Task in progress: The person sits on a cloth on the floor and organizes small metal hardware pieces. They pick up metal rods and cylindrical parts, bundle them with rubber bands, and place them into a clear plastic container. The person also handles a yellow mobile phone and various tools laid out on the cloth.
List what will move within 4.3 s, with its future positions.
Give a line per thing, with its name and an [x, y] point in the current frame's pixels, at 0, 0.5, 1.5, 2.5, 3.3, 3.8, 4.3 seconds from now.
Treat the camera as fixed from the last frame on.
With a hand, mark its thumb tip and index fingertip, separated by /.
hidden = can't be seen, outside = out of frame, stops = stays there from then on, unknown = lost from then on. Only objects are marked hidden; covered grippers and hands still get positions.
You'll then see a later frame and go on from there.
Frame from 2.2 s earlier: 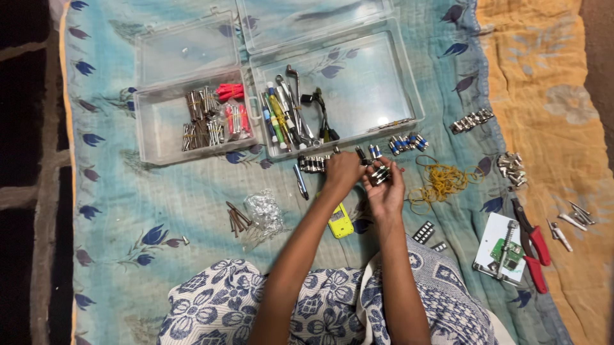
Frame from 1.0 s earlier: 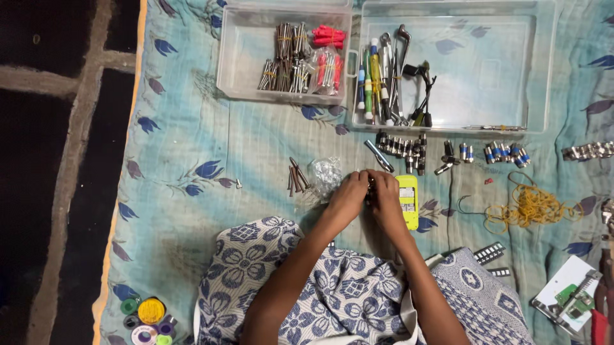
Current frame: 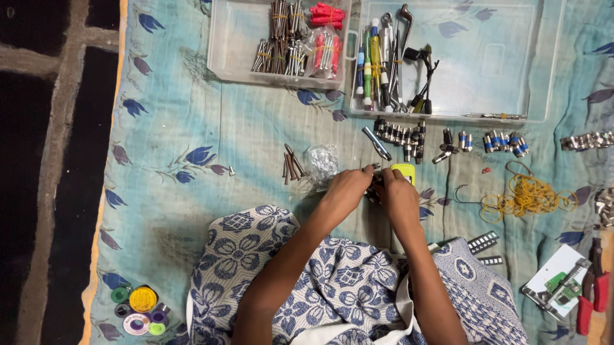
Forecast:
left hand: [358, 180]/[364, 173] [358, 176]/[363, 171] [357, 185]/[362, 185] [370, 193]/[371, 185] [374, 187]/[366, 189] [371, 189]/[359, 174] [356, 189]/[360, 184]
right hand: [378, 187]/[385, 178] [372, 182]/[376, 166] [383, 192]/[385, 181] [384, 190]/[387, 180] [386, 182]/[386, 171] [388, 183]/[388, 173] [391, 197]/[398, 195]

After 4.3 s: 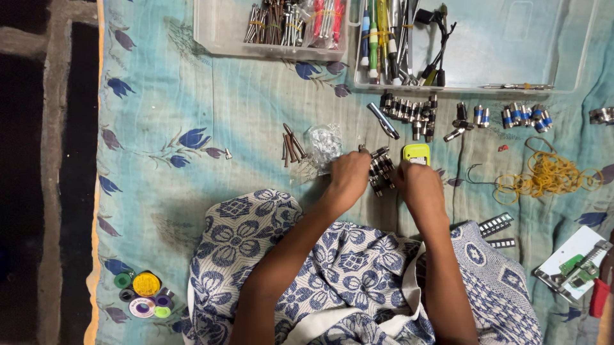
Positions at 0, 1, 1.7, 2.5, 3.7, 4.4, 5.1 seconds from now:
left hand: [359, 167]/[362, 162] [360, 164]/[369, 164] [363, 164]/[373, 163] [366, 156]/[365, 157] [385, 174]/[384, 177] [363, 165]/[355, 166] [360, 173]/[356, 166]
right hand: [395, 176]/[403, 173] [392, 172]/[401, 165] [383, 170]/[395, 164] [388, 171]/[398, 163] [418, 153]/[411, 150] [385, 174]/[396, 162] [363, 178]/[390, 160]

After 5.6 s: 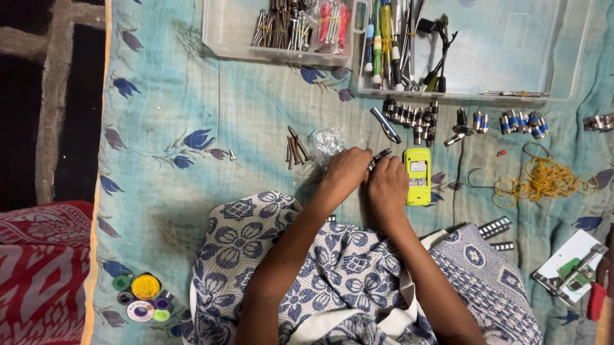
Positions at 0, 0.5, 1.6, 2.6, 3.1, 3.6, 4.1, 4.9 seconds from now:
bunch of black and silver cylindrical connectors: [373, 167] [371, 167] [388, 175] [387, 173] [387, 172] [396, 172] [410, 176] [418, 172]
left hand: [363, 170]/[364, 162] [365, 160]/[368, 161] [396, 152]/[403, 154] [408, 172]/[411, 164] [379, 154]/[389, 157] [391, 158]/[401, 157] [401, 166]/[420, 149] [409, 183]/[424, 152]
right hand: [367, 170]/[382, 168] [378, 169]/[380, 167] [395, 161]/[388, 153] [426, 153]/[401, 158] [396, 158]/[380, 154] [409, 158]/[391, 154] [427, 153]/[410, 149] [431, 150]/[415, 156]

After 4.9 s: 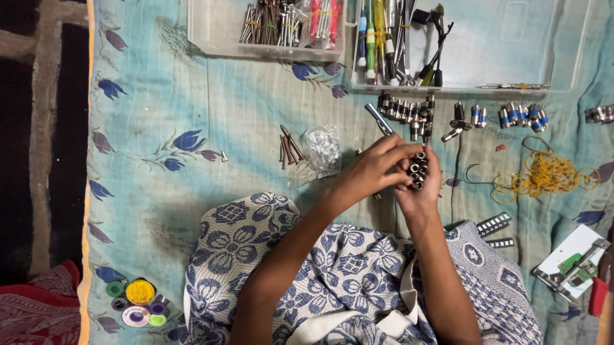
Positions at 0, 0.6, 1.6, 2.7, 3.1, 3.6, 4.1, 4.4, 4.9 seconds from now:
bunch of black and silver cylindrical connectors: [417, 170] [400, 179] [412, 169] [421, 174] [411, 172] [412, 172] [405, 177] [443, 172] [438, 168]
black and silver cylindrical connector: [359, 153] [359, 153] [359, 153] [359, 153] [359, 153] [359, 153] [359, 153] [359, 153] [385, 158]
left hand: [408, 181]/[422, 148] [396, 194]/[405, 161] [407, 185]/[406, 151] [416, 191]/[416, 164] [411, 186]/[410, 163] [412, 191]/[414, 162] [404, 199]/[410, 157] [389, 200]/[390, 173] [381, 166]/[379, 141]
right hand: [430, 146]/[414, 153] [404, 152]/[392, 153] [423, 153]/[409, 150] [437, 148]/[425, 164] [421, 151]/[411, 161] [424, 152]/[414, 157] [410, 152]/[401, 154] [450, 145]/[441, 155] [452, 145]/[440, 153]

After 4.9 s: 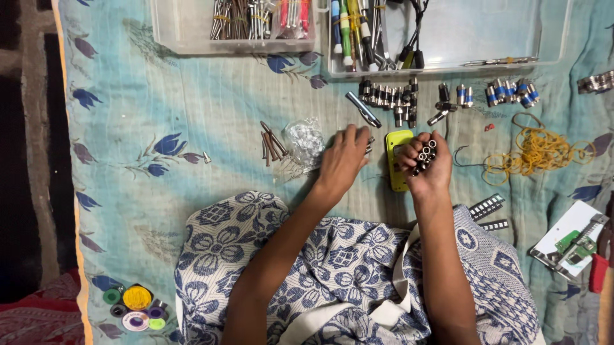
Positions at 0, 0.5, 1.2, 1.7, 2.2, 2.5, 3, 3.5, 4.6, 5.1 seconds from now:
bunch of black and silver cylindrical connectors: [425, 156] [424, 156] [426, 148] [437, 150] [454, 146] [464, 123] [470, 120] [496, 164] [300, 199] [284, 202]
large clear plastic tool box with hinged lid: [443, 27] [443, 27] [443, 27] [443, 27] [460, 7] [455, 14] [475, 10] [539, 29] [280, 104] [265, 96]
black and silver cylindrical connector: [368, 142] [381, 142] [390, 138] [395, 168] stops
black and silver cylindrical connector: [366, 150] [375, 147] [387, 142] [386, 175] stops
left hand: [367, 158]/[363, 132] [379, 149]/[379, 133] [385, 144]/[385, 129] [378, 70]/[385, 59] [356, 102]/[363, 100] [363, 117]/[366, 114] [350, 116]/[355, 116] [358, 149]/[360, 153] [190, 207]/[191, 199] [170, 194]/[173, 184]
right hand: [437, 132]/[426, 141] [436, 132]/[425, 140] [437, 124]/[425, 126] [453, 121]/[438, 116] [487, 123]/[460, 119] [507, 83]/[467, 111] [478, 94]/[477, 98] [513, 136]/[513, 143] [291, 173]/[295, 182] [272, 178]/[273, 186]

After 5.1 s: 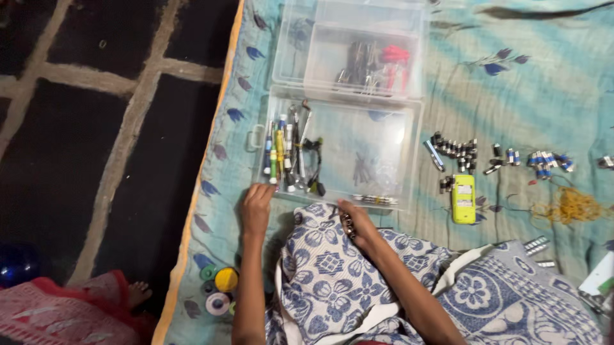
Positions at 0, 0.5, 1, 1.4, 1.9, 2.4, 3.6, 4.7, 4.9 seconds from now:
bunch of black and silver cylindrical connectors: [347, 224] [376, 227] [422, 168] [418, 163] [413, 158] [416, 163] [420, 186] stops
large clear plastic tool box with hinged lid: [341, 147] [372, 151] stops
left hand: [268, 196]/[274, 187] [296, 185]/[302, 183] [406, 177]/[408, 177] [403, 168]/[401, 169] [409, 164]/[411, 151] [409, 168]/[410, 155] [418, 172]/[419, 165] stops
right hand: [340, 203]/[340, 209] [369, 206]/[362, 214] [434, 155]/[425, 164] [410, 153]/[414, 155] [420, 146]/[415, 146] [436, 141]/[428, 135] [430, 177]/[433, 168] [424, 170]/[426, 160] [425, 170]/[426, 158]

